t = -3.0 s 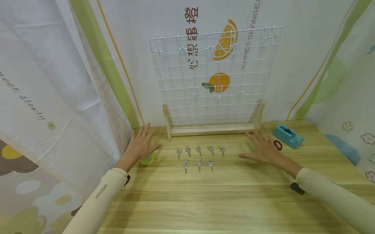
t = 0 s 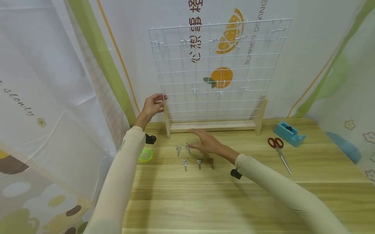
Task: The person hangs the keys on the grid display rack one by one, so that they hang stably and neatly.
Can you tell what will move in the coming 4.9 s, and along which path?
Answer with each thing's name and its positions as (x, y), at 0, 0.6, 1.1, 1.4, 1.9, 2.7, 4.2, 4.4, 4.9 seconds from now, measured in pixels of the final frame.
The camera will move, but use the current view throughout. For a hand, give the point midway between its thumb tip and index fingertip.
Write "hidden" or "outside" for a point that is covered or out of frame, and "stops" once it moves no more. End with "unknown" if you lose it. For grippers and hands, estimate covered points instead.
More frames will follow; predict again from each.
silver key with ring: (178, 150) (178, 150) (178, 150) (178, 150) (178, 150) (178, 151) (167, 115) (165, 108) (162, 85)
right hand: (187, 139) (179, 143) (175, 145) (175, 146) (175, 148) (177, 146) (166, 108) (164, 101) (160, 72)

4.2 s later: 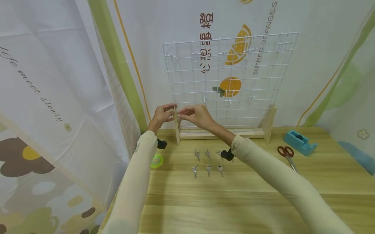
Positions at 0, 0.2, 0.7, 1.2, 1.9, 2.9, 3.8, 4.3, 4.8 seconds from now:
silver key with ring: (179, 122) (177, 116) (175, 94) (171, 77) (167, 67) (169, 66) (172, 64) stops
right hand: (178, 115) (176, 108) (173, 83) (169, 65) (165, 53) (169, 60) (178, 75) (182, 91) (189, 106)

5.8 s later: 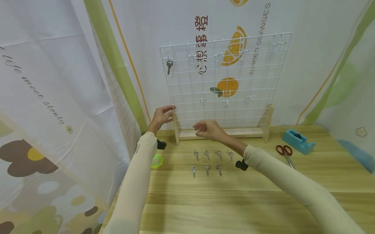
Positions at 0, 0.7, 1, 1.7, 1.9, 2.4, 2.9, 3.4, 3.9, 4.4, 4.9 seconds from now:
silver key with ring: (196, 155) (196, 155) (196, 155) (196, 155) (196, 155) (196, 152) (199, 142) (198, 126) (197, 106) (196, 83) (193, 69)
right hand: (194, 131) (197, 146) (197, 149) (195, 152) (194, 151) (195, 146) (198, 136) (198, 120) (197, 99) (196, 72) (194, 55)

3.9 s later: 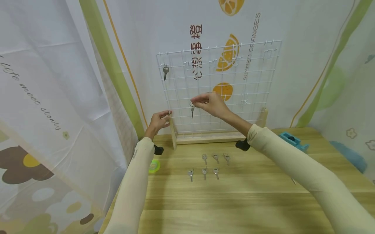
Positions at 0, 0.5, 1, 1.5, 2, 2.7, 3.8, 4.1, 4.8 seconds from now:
silver key with ring: (193, 110) (192, 88) (189, 74) (189, 74) stops
right hand: (193, 103) (192, 77) (190, 61) (189, 62) (190, 65) (190, 77) (203, 104) (205, 111) (207, 127)

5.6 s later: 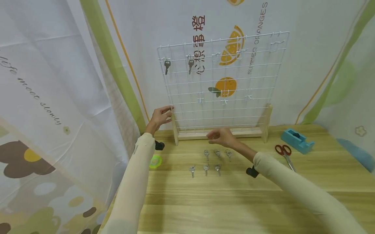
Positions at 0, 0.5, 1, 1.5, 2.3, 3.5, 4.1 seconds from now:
silver key with ring: (207, 155) (207, 155) (207, 155) (207, 156) (207, 154) (207, 132) (211, 112)
right hand: (208, 140) (208, 148) (207, 152) (206, 154) (205, 148) (207, 126) (212, 105)

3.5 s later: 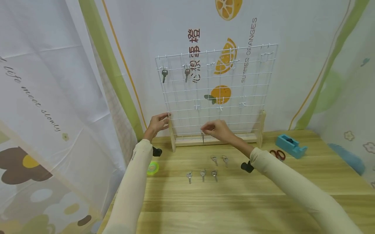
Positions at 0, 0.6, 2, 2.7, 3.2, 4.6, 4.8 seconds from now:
silver key with ring: (203, 136) (206, 118) (214, 72) stops
right hand: (203, 131) (207, 111) (215, 59) (212, 64) (215, 69) (217, 129) (216, 137)

